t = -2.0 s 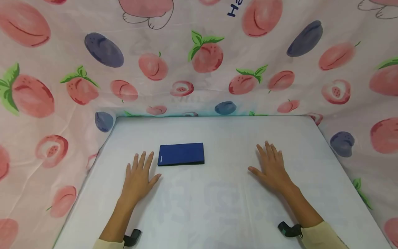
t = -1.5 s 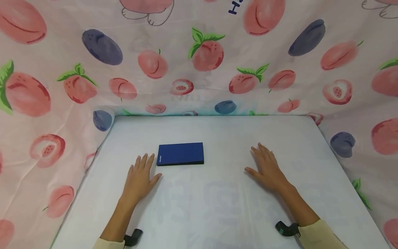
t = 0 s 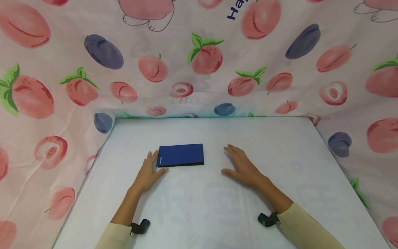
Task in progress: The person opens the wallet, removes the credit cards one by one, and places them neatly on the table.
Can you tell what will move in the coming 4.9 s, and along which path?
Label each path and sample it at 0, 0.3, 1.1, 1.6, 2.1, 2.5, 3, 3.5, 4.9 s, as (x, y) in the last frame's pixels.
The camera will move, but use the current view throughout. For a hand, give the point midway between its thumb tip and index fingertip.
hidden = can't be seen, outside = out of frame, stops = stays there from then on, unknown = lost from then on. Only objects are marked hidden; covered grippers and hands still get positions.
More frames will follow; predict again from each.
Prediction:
blue wallet with black interior: (181, 155) (181, 155) (181, 155) (192, 155) (196, 152) (200, 150) (199, 150) (200, 150) (199, 145)
left hand: (164, 159) (165, 156) (167, 157) (176, 156) (181, 154) stops
right hand: (224, 159) (219, 155) (207, 154) (207, 154) (211, 151) (215, 149) (214, 148) (213, 146) (217, 136)

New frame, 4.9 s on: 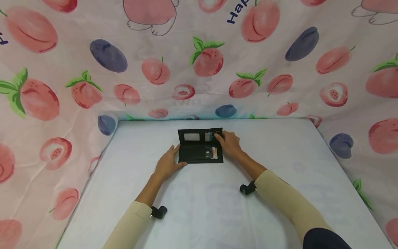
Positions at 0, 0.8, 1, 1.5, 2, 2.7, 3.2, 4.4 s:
left hand: (184, 153) (185, 151) (186, 149) stops
right hand: (218, 138) (217, 139) (215, 142) (208, 152) (208, 152) (207, 152) (208, 152) (211, 152)

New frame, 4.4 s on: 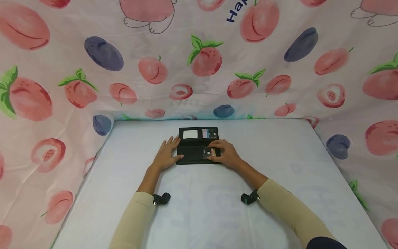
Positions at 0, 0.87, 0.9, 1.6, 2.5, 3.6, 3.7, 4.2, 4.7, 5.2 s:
black VIP card: (206, 153) (208, 152) (208, 152) (209, 152) (209, 153) (210, 152) (210, 152) (211, 153) (215, 152) (220, 145)
right hand: (208, 152) (210, 153) (210, 153) (211, 153) (211, 153) (210, 153) (211, 153) (214, 153) (219, 151) (225, 145)

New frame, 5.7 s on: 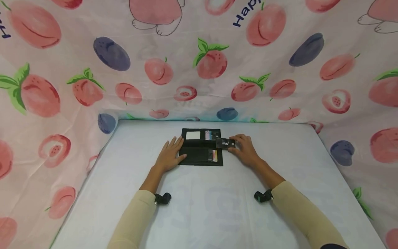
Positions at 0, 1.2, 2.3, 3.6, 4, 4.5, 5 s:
black VIP card: (226, 143) (230, 137) stops
right hand: (230, 143) (234, 137) (235, 134) (235, 134) (235, 133) (233, 134) (220, 142)

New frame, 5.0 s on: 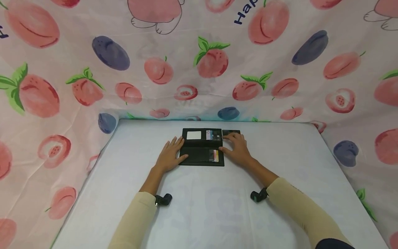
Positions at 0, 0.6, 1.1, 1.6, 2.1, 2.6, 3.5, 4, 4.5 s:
right hand: (221, 142) (213, 151) (211, 155) (212, 155) (214, 155) (217, 155) (214, 155) (215, 155) (219, 155)

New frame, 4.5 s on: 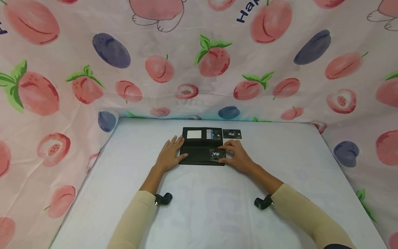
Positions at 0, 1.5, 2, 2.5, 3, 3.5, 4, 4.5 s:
black VIP card: (218, 154) (231, 146) (233, 143) (237, 141) (239, 139) (244, 137) (248, 135) (250, 135)
right hand: (219, 155) (233, 146) (237, 142) (240, 139) (242, 138) (248, 136) (251, 134) (253, 134)

